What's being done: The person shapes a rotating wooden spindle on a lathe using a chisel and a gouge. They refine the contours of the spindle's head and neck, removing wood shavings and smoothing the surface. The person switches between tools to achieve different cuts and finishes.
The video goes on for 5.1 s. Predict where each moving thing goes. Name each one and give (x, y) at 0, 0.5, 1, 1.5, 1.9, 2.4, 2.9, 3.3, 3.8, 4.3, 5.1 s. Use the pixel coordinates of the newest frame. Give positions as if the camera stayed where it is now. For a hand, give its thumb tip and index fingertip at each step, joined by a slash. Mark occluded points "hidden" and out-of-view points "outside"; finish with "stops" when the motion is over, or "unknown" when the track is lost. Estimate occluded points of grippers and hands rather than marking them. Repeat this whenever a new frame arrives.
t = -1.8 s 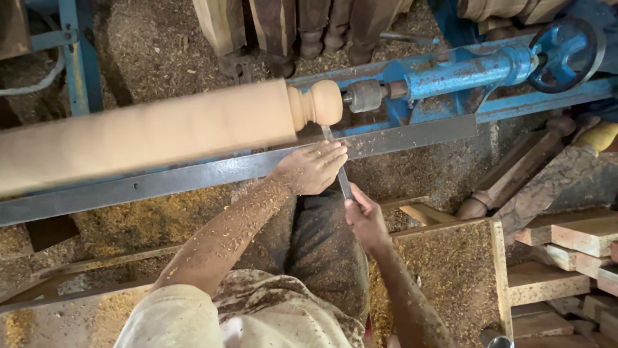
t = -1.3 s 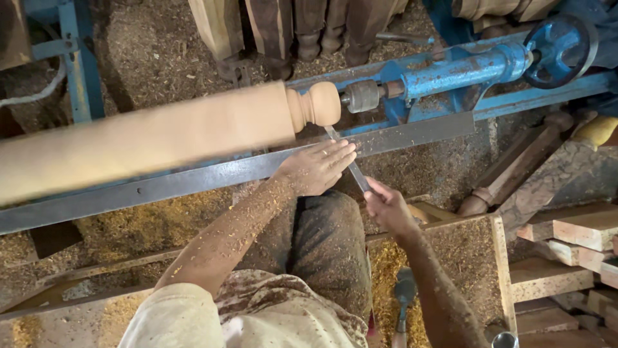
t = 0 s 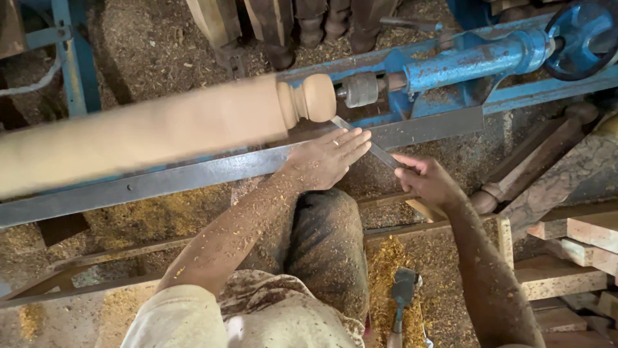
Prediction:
narrow flat steel chisel: (384, 157) (345, 186) (347, 180) (359, 169) (371, 162) (383, 150) (391, 143) (393, 135) (376, 176) (367, 224) (417, 257)
wide chisel with wooden handle: (400, 305) (400, 305) (400, 305) (400, 305) (400, 305) (400, 305) (400, 305) (400, 305) (400, 305) (400, 305) (379, 299)
left hand: (345, 170)/(367, 142) (343, 169)/(354, 149) (341, 163)/(352, 144) (345, 159)/(359, 138) (358, 155)/(367, 131) (370, 153)/(374, 125) (372, 154)/(378, 121) (375, 156)/(376, 119) (367, 172)/(376, 156) (328, 229)/(325, 218) (415, 253)/(411, 249)
right hand: (397, 176)/(393, 157) (344, 200)/(340, 186) (346, 199)/(350, 175) (365, 191)/(366, 166) (380, 182)/(376, 159) (398, 166)/(389, 146) (406, 158)/(396, 139) (410, 150)/(397, 132) (386, 189)/(384, 167) (349, 290)/(365, 281) (360, 302)/(367, 299)

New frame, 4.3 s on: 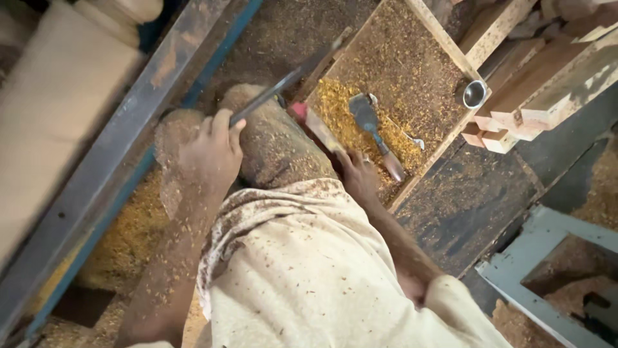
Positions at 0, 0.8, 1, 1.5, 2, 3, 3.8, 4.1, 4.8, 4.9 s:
narrow flat steel chisel: (275, 90) (372, 92) (375, 89) (372, 82) (369, 72) stops
wide chisel with wooden handle: (377, 137) (360, 149) (356, 163) outside (197, 26) outside (196, 10) (201, 24) (198, 43) (196, 45)
left hand: (242, 124)/(231, 118) (364, 88)/(360, 89) (375, 94)/(371, 91) (251, 52)/(194, 19) (215, 87)/(203, 58) (197, 43)/(185, 9) (199, 48)/(185, 25) (209, 48)/(185, 30) (199, 56)/(186, 39) (198, 56)/(185, 38)
right hand: (334, 166)/(340, 147) (358, 169)/(362, 162) (364, 180)/(377, 175) (318, 55)/(320, 44) (275, 68)/(275, 57) (266, 13)/(271, 3) (270, 37)/(274, 26) (270, 54)/(272, 39) (259, 76)/(270, 64) (257, 77)/(267, 65)

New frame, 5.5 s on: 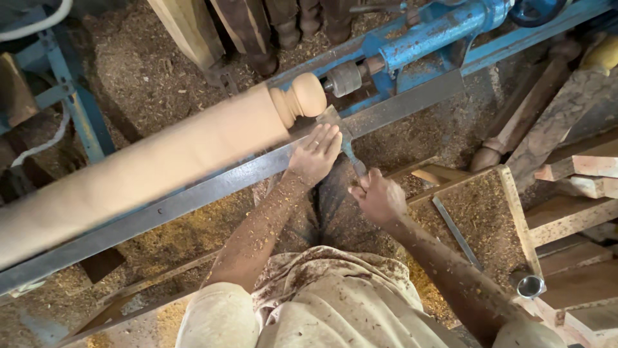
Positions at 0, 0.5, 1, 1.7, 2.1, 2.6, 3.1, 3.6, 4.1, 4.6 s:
narrow flat steel chisel: (459, 236) (459, 236) (459, 236) (459, 236) (459, 236) (459, 236) (459, 236) (459, 236) (459, 236) (456, 215)
wide chisel with wooden handle: (353, 159) (347, 160) (384, 122) (385, 107) (385, 112) (381, 126) (373, 143) (364, 158) (413, 251) (411, 242)
left hand: (335, 149)/(336, 134) (332, 149)/(336, 135) (344, 152)/(358, 132) (353, 143)/(363, 122) (354, 142)/(362, 121) (358, 140)/(357, 122) (357, 142)/(350, 128) (345, 145)/(346, 133) (309, 79)/(301, 48) (351, 139)/(339, 108)
right hand: (351, 188)/(371, 179) (339, 192)/(358, 173) (407, 134)/(416, 138) (403, 120)/(413, 111) (399, 133)/(413, 125) (389, 151)/(404, 145) (375, 166)/(394, 163) (357, 181)/(379, 177) (412, 266)/(420, 268) (461, 240)/(467, 235)

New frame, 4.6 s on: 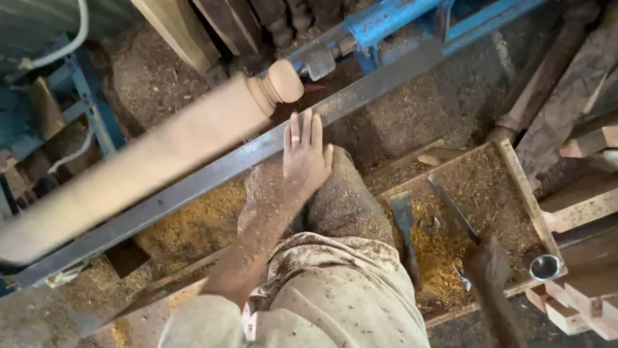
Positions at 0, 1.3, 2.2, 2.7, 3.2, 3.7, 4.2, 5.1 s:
narrow flat steel chisel: (458, 215) (368, 93) (362, 115) (355, 146) (335, 162) (321, 181) (303, 187) (297, 186)
left hand: (331, 143)/(315, 113) (359, 129)/(346, 90) (351, 130)/(341, 104) (337, 143)/(339, 124) (328, 151)/(334, 134) (321, 164)/(326, 152) (312, 168)/(317, 151) (311, 166)/(317, 148)
right hand: (471, 241)/(479, 235) (391, 100)/(384, 94) (392, 123)/(391, 115) (380, 155)/(382, 146) (357, 179)/(361, 168) (328, 201)/(332, 195) (305, 199)/(314, 176) (298, 195)/(307, 173)

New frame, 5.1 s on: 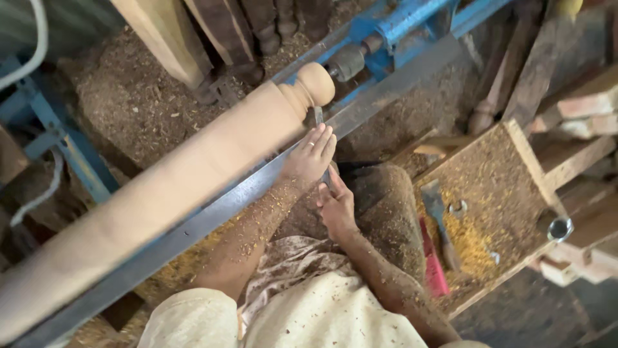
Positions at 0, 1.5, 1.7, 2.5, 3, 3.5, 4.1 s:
narrow flat steel chisel: (326, 174) (351, 156) (352, 155) (331, 166) (328, 169) (346, 152) (354, 129)
left hand: (328, 155)/(332, 135) (329, 155)/(342, 130) (328, 155)/(344, 130) (324, 159)/(327, 139) (321, 159)/(325, 138) (326, 156)/(338, 132) (329, 149)/(338, 124)
right hand: (320, 186)/(324, 163) (360, 174)/(353, 154) (364, 173)/(356, 153) (332, 180)/(328, 157) (328, 181)/(324, 156) (349, 168)/(339, 167) (359, 151)/(348, 137)

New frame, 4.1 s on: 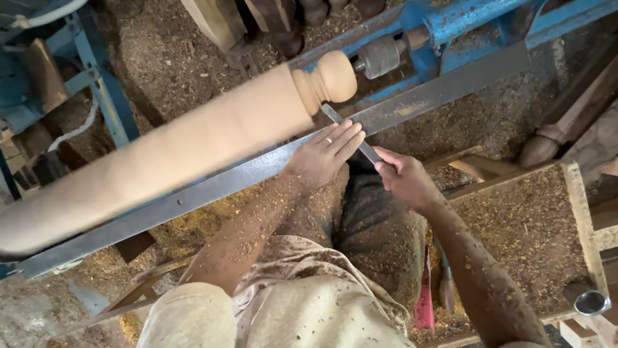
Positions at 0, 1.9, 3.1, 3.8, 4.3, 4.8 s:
narrow flat steel chisel: (369, 152) (476, 274) stops
round-tipped steel gouge: hidden (443, 243) (348, 178) stops
left hand: (343, 157)/(359, 133) (330, 201)/(334, 187) (336, 158)/(344, 137) (335, 157)/(343, 132) stops
right hand: (377, 167)/(369, 147) (429, 267)/(423, 256) (355, 204)/(350, 192) (349, 201)/(349, 175) stops

